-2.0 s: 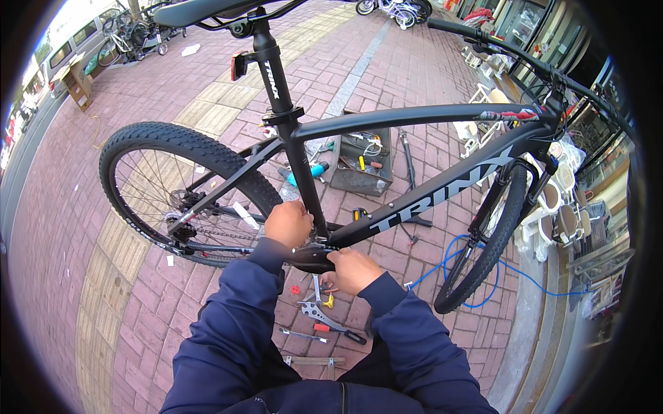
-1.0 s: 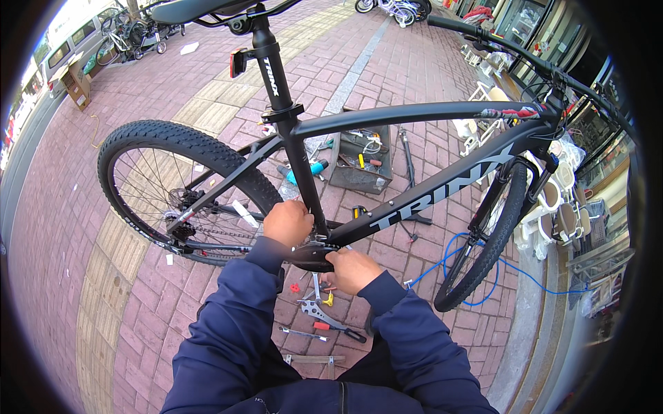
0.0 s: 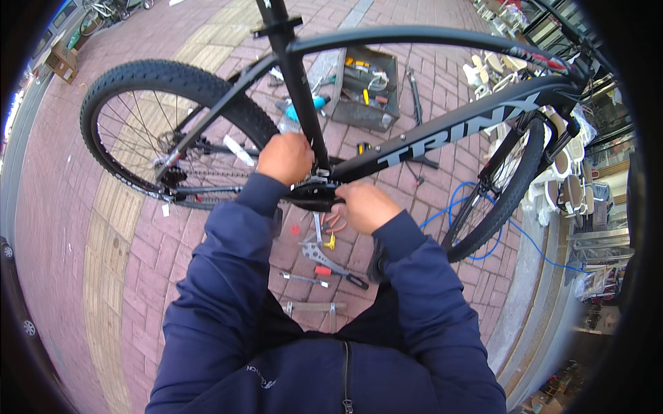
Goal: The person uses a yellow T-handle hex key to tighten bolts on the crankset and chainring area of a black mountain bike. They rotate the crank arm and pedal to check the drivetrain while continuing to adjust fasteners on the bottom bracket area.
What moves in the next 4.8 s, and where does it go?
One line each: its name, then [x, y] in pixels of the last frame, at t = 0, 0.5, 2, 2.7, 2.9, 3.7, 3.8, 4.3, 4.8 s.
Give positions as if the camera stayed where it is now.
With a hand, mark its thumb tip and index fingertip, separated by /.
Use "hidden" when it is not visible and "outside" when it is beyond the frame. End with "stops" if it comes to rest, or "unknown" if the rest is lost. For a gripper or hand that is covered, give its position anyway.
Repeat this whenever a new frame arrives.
yellow T-handle hex key: [330, 242] [330, 242] [369, 168] [361, 132] [363, 135] [325, 112] [323, 114] [326, 110] [326, 109]
left hand: [309, 152]/[304, 153] [318, 160]/[304, 153] [299, 152]/[307, 148] [320, 154]/[320, 147] [344, 161]/[343, 158] [362, 137]/[359, 134] [361, 138]/[358, 135] [364, 136]/[359, 143] [361, 135]/[358, 136]
right hand: [339, 209]/[342, 201] [350, 243]/[355, 240] [362, 169]/[364, 163] [348, 137]/[350, 127] [351, 137]/[352, 129] [448, 123]/[445, 115] [446, 122]/[442, 114] [433, 120]/[430, 112] [444, 123]/[441, 115]

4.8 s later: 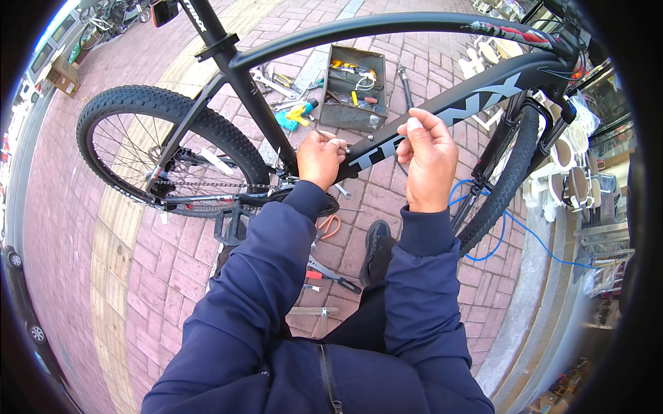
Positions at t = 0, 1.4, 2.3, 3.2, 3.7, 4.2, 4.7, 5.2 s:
yellow T-handle hex key: [299, 115] [301, 111] [321, 98] [325, 94] [327, 100] [315, 100] [329, 98] [316, 112]
left hand: [337, 139]/[335, 140] [350, 123]/[350, 126] [360, 129]/[358, 138] [364, 129]/[363, 128] [364, 129]/[364, 128] [365, 125]/[364, 132] [366, 130]/[356, 134] [364, 142]/[358, 138]
right hand: [412, 119]/[410, 111] [423, 132]/[417, 124] [402, 135]/[399, 127] [412, 133]/[411, 125] [404, 136]/[403, 126] [397, 138]/[397, 128] [354, 128]/[363, 111] [334, 124]/[337, 117]

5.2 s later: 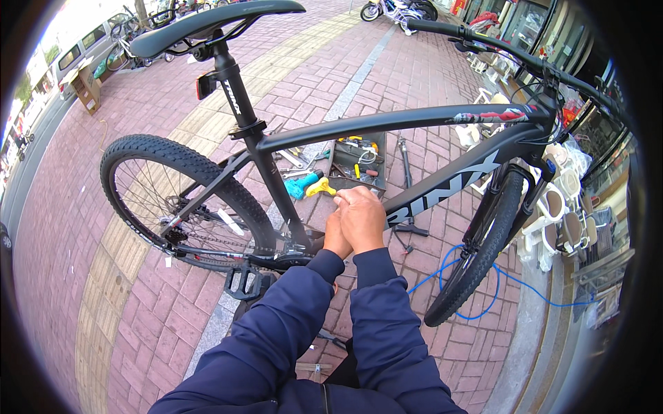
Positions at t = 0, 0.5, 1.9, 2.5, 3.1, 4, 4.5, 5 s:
yellow T-handle hex key: [322, 187] [323, 183] [320, 189] [317, 200] [338, 187] [379, 195] stops
right hand: [337, 200]/[341, 194] [340, 200]/[345, 196] [335, 203]/[341, 200] [337, 207]/[340, 205] [344, 201]/[344, 196] [373, 207]/[374, 202] [369, 209]/[371, 203] [367, 209]/[369, 203]

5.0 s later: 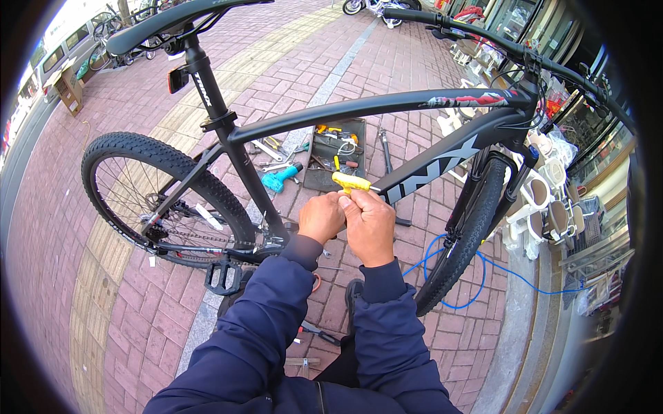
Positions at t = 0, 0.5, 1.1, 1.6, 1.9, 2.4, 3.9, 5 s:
yellow T-handle hex key: [350, 183] [378, 174] [372, 174] [367, 176] [366, 176] hidden [360, 179] [358, 179]
left hand: [344, 202]/[339, 204] [317, 198]/[319, 192] [327, 211]/[318, 216] stops
right hand: [343, 199]/[346, 193] [359, 190]/[360, 192] [353, 192]/[357, 195] [352, 192]/[354, 191] [351, 192]/[352, 189] unknown

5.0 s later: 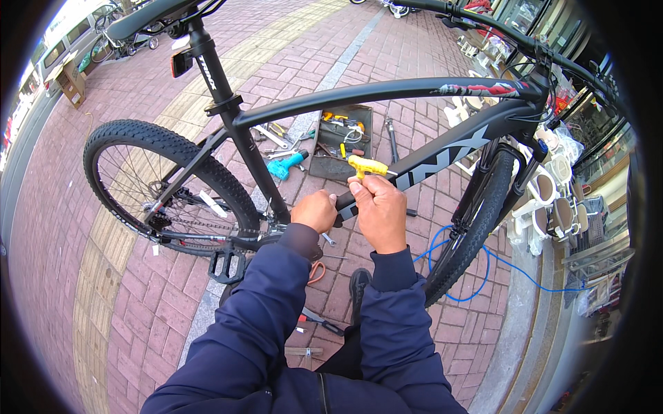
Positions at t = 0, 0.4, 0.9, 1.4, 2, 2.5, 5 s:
yellow T-handle hex key: [366, 167] [365, 167] [364, 167] [364, 167] [367, 161] [378, 157] [358, 163]
left hand: [333, 201]/[323, 202] [333, 202]/[324, 203] [331, 201]/[324, 205] [332, 198]/[323, 203] [332, 196]/[324, 206] [321, 175]/[315, 179] [85, 230]/[108, 192]

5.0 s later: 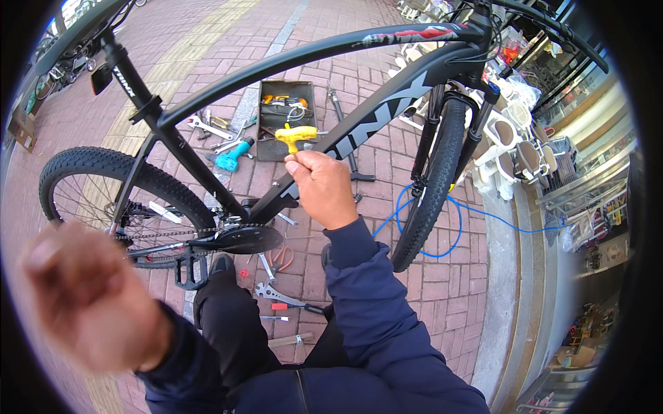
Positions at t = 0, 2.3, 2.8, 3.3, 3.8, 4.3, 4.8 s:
yellow T-handle hex key: [294, 137] [320, 133] stops
left hand: [34, 267]/[43, 226] [279, 179]/[276, 187] [280, 179]/[276, 186] [280, 178]/[276, 187] [279, 179]/[276, 185] [278, 177]/[278, 189] [273, 176]/[271, 184]
right hand: [291, 162]/[292, 159] [308, 160]/[309, 157] unknown

